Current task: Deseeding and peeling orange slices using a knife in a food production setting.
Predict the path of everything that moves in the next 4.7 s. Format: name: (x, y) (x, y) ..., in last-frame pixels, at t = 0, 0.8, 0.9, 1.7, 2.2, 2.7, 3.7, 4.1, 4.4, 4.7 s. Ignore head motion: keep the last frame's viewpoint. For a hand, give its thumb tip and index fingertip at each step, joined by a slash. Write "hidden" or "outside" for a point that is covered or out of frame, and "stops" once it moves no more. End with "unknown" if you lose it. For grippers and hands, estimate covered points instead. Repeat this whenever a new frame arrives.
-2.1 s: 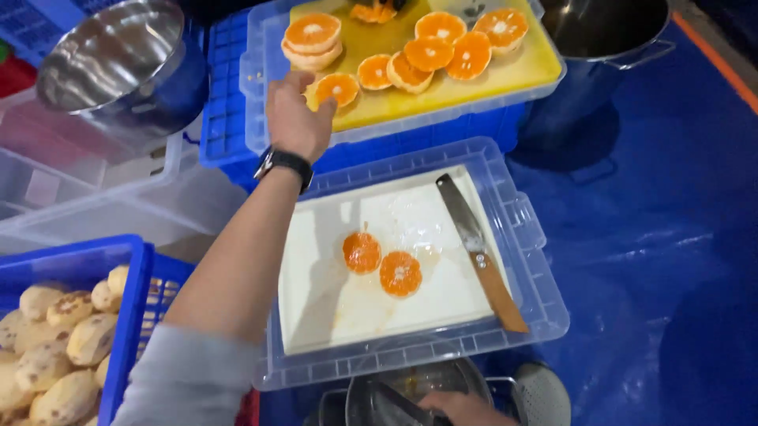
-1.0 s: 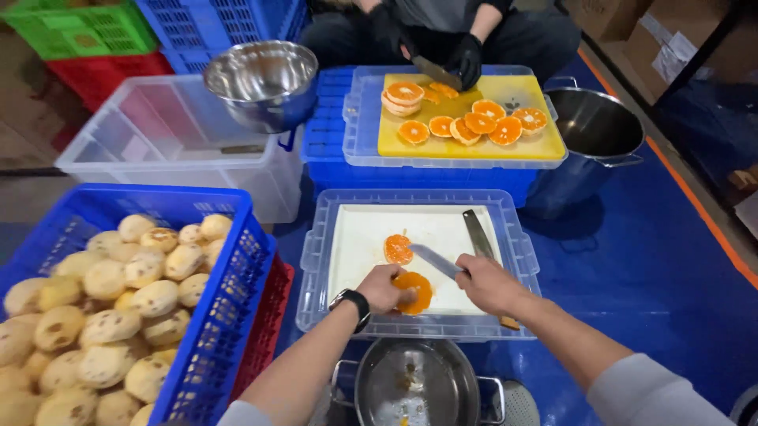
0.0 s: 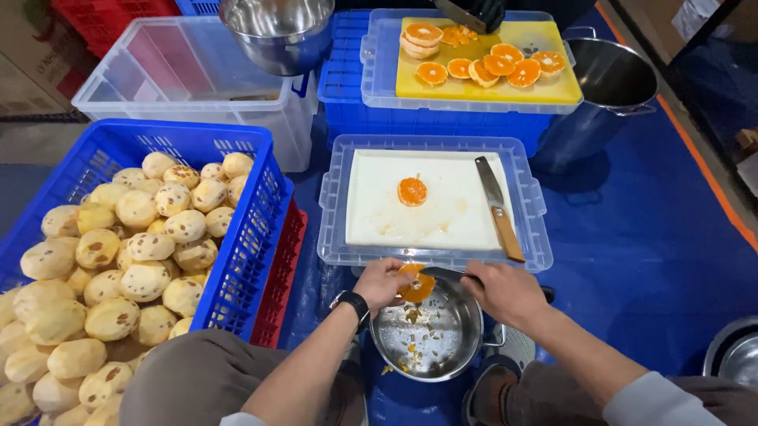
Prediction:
black-handled knife: (474, 280) (476, 293) (475, 291) (475, 281) (476, 284) (477, 279) (466, 233) (465, 271) (458, 245) (458, 231)
peeled orange slice: (415, 283) (419, 280) (416, 275) (418, 276) (421, 277) (425, 272) (400, 229) (421, 230) (421, 235) (405, 227)
left hand: (415, 274)/(410, 271) (415, 274)/(410, 271) (413, 269)/(406, 267) (418, 271)/(411, 267) (420, 272)/(414, 268) (423, 268)/(417, 262) (405, 229)/(395, 218) (423, 240)/(424, 224) (423, 254)/(424, 225) (411, 238)/(409, 210)
right hand: (467, 280)/(471, 284) (465, 293)/(467, 293) (463, 292)/(469, 293) (468, 279)/(476, 283) (470, 288)/(475, 289) (473, 281)/(476, 284) (466, 248)/(469, 251) (441, 252)/(445, 266) (446, 251)/(453, 262) (458, 233)/(462, 249)

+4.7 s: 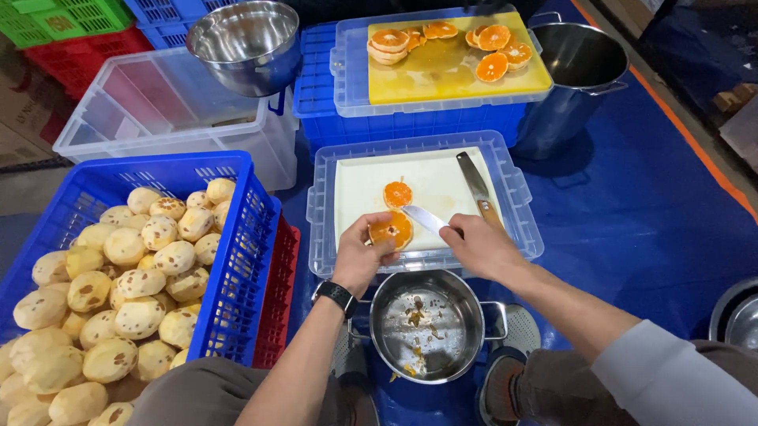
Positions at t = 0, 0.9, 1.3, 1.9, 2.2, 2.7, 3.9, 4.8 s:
black-handled knife: (442, 228) (439, 240) (453, 235) (458, 238) (459, 242) (452, 255) (468, 253) (458, 245)
peeled orange slice: (391, 231) (390, 225) (403, 233) (407, 246) (410, 246) (414, 250) (409, 247) (385, 216)
left hand: (396, 241)/(391, 214) (394, 233)/(390, 203) (399, 242)/(403, 210) (401, 252)/(412, 224) (402, 253)/(416, 226) (404, 255)/(420, 231) (400, 244)/(410, 225) (381, 221)/(387, 197)
right hand: (442, 231)/(448, 246) (443, 238)/(450, 255) (452, 232)/(459, 243) (455, 241)/(460, 239) (453, 245)/(460, 247) (451, 257)/(463, 271) (458, 266)/(464, 264) (468, 258)/(461, 249)

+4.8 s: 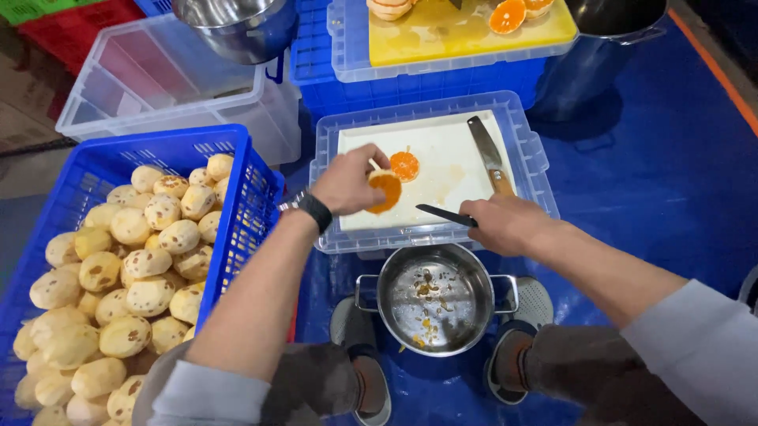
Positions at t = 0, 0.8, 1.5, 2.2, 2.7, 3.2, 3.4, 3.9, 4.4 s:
black-handled knife: (462, 219) (499, 169) (452, 185) (463, 238) (454, 231) (459, 241) (468, 242) (474, 269) (459, 254)
peeled orange slice: (383, 191) (456, 170) stops
peeled orange slice: (404, 166) (404, 166) (401, 189) (407, 224) (398, 244) stops
left hand: (379, 196)/(385, 170) (435, 161)/(437, 150) (406, 187)/(404, 180) (412, 241)/(411, 213) (405, 241)/(389, 222) (407, 240)/(401, 225) (405, 246)/(402, 229) (396, 244)/(393, 229) (398, 245)/(391, 237)
right hand: (471, 232)/(465, 223) (510, 188)/(510, 179) (458, 193)/(459, 189) (455, 229)/(457, 241) (464, 235)/(460, 239) (472, 244)/(458, 239) (476, 242)/(466, 236) (481, 281)/(470, 276) (464, 263)/(459, 257)

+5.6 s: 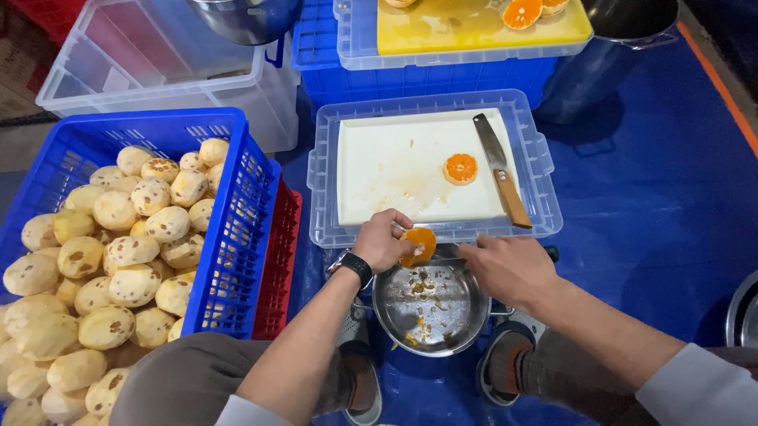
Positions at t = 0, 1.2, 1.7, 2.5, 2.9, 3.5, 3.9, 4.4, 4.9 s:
black-handled knife: (468, 251) (488, 279) (486, 255) (469, 215) (465, 190) (471, 152) (500, 131) (485, 188) (467, 305)
peeled orange slice: (416, 246) (410, 234) (439, 237) (397, 178) (394, 142) (403, 154) (435, 174) (402, 203) (412, 225)
left hand: (413, 250)/(409, 231) (411, 234)/(408, 219) (431, 250)/(438, 234) (396, 181)/(407, 153) (398, 152)/(416, 122) (409, 154)/(414, 132) (449, 162)/(449, 153) (404, 185)/(418, 177) (418, 218)/(423, 211)
right hand: (474, 261)/(470, 260) (496, 277)/(484, 264) (476, 260)/(483, 273) (475, 230)/(477, 228) (475, 200)/(480, 198) (489, 164)/(481, 147) (507, 149)/(506, 140) (497, 199)/(481, 191) (491, 309)/(481, 307)

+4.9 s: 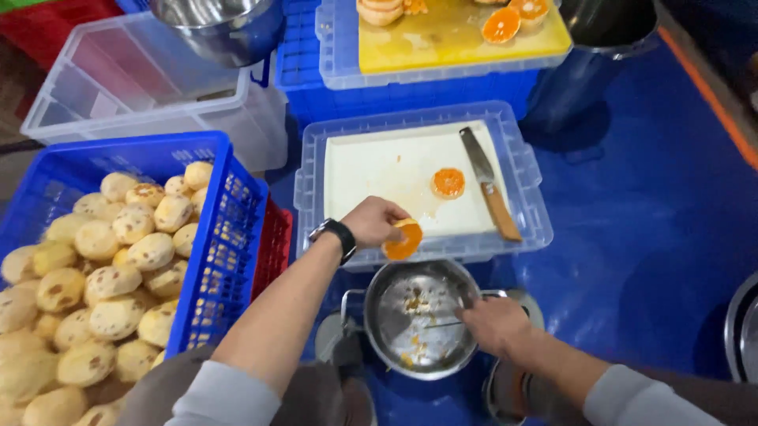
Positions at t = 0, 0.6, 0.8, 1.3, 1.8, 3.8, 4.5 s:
black-handled knife: (457, 322) (485, 161) (479, 155) (468, 144) (487, 136) (464, 194) (464, 194)
wooden-handled knife: (487, 183) (487, 183) (487, 183) (487, 183) (487, 183) (488, 155) (397, 200)
peeled orange slice: (448, 182) (448, 182) (458, 189) (464, 186) (431, 165) (382, 42) (382, 42)
peeled orange slice: (402, 239) (451, 179) (457, 183) (462, 182) (430, 159) (387, 27) (387, 27)
whole peeled orange: hidden hidden hidden hidden hidden (102, 285) (357, 200)
left hand: (404, 234)/(409, 227) (450, 188)/(446, 169) (460, 197)/(447, 176) (463, 207)/(447, 179) (436, 159)/(426, 165) (151, 269)/(105, 263) (365, 219)/(352, 185)
right hand: (482, 324)/(473, 323) (498, 177)/(496, 166) (490, 173)/(491, 166) (481, 161)/(483, 154) (498, 155)/(496, 150) (498, 168)/(504, 141) (406, 212)/(415, 229)

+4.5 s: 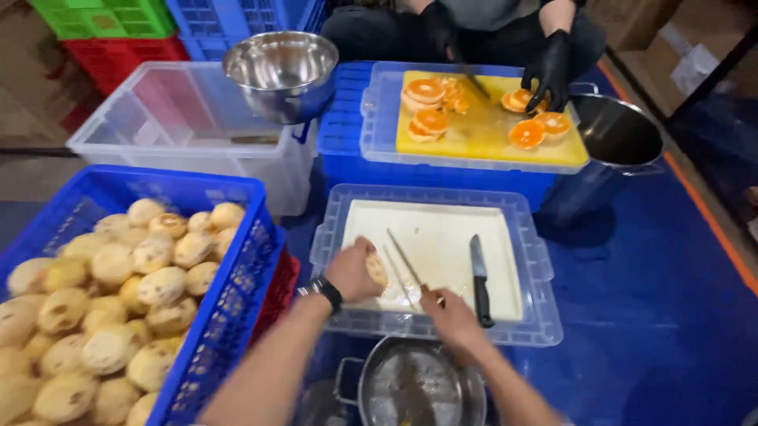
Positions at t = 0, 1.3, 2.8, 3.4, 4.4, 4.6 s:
wooden-handled knife: (417, 278) (415, 292) (416, 302) (414, 284) (403, 272) (404, 280)
whole peeled orange: (374, 267) (396, 275) (392, 262) stops
left hand: (379, 289)/(371, 252) (398, 276)/(393, 263) (392, 258)/(386, 247) (383, 258)/(387, 250) (389, 260)/(385, 253) (386, 259)/(382, 253)
right hand: (422, 289)/(426, 306) (424, 310)/(417, 329) (430, 319)/(427, 345) (424, 306)/(423, 324) (407, 278)/(412, 297) (413, 298)/(412, 309)

